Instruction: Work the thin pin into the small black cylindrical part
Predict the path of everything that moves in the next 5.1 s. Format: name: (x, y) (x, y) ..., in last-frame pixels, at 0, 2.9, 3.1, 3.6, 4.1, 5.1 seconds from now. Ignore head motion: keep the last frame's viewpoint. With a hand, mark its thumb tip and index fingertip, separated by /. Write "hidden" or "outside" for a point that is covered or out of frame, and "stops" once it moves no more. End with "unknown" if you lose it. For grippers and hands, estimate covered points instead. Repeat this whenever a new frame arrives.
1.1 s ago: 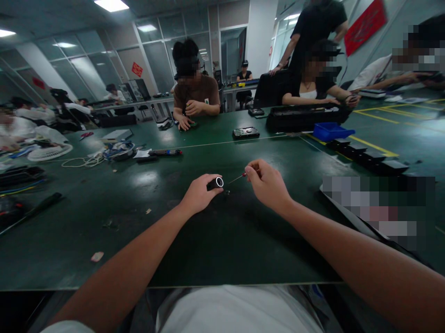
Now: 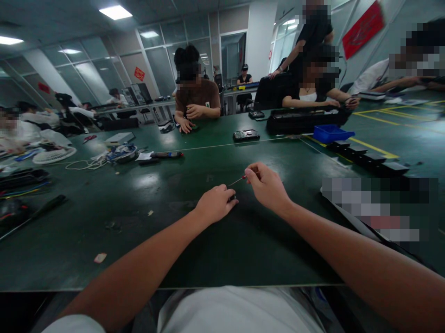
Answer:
small black cylinder with silver rim: hidden (58, 202) (113, 183) (206, 177) (216, 182) (217, 184)
left hand: (237, 201)/(234, 196) (64, 197)/(63, 192) (112, 181)/(113, 174) (207, 175)/(211, 169) (225, 188)/(224, 178) (224, 189)/(224, 177)
right hand: (246, 169)/(246, 175) (245, 170)/(243, 175) (246, 169)/(244, 173) (248, 166)/(248, 170) (254, 167)/(249, 164) (243, 174)/(242, 174)

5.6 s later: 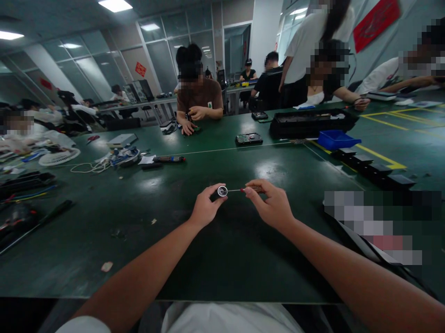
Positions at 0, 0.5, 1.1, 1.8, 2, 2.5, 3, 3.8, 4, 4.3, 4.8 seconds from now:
right hand: (246, 189)/(245, 187) (244, 191)/(245, 191) (248, 189)/(243, 187) (244, 185)/(243, 189) (245, 186)/(242, 187) (246, 188)/(241, 182) (246, 189)/(241, 186) (248, 183)/(245, 183) (254, 176)/(251, 182) (251, 179)/(248, 183) (248, 186)/(245, 187)

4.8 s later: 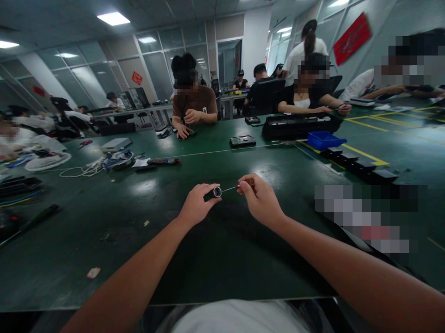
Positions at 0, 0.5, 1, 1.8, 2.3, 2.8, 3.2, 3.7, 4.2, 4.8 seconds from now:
right hand: (241, 182)/(239, 184) (241, 180)/(239, 182) (238, 179)/(238, 185) (240, 183)/(233, 186) (241, 183)/(236, 180) (247, 174)/(246, 180) (241, 179)/(239, 182) (240, 180)/(237, 184) (245, 177)/(243, 180) (244, 178)/(242, 183)

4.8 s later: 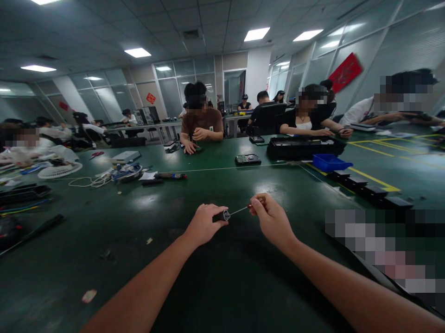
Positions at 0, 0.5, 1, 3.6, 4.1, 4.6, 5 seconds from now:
small black cylinder with silver rim: (221, 216) (217, 208) (219, 214) hidden hidden hidden hidden
small black cylinder with silver rim: hidden hidden hidden hidden hidden (82, 213) (178, 193)
left hand: (227, 222)/(229, 209) (221, 213)/(222, 201) (223, 217)/(223, 212) unknown

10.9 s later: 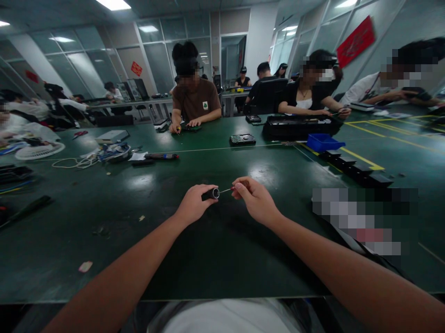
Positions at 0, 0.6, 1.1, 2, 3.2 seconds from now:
thin metal pin tool with red handle: (232, 189) (233, 187) (233, 188) (237, 187) (239, 183)
small dark ring insert: hidden hidden hidden (218, 195) (219, 209)
right hand: (236, 183)/(232, 185) (241, 181)/(237, 185) (240, 182)/(237, 185) (244, 178)/(242, 185) (241, 189)/(238, 174)

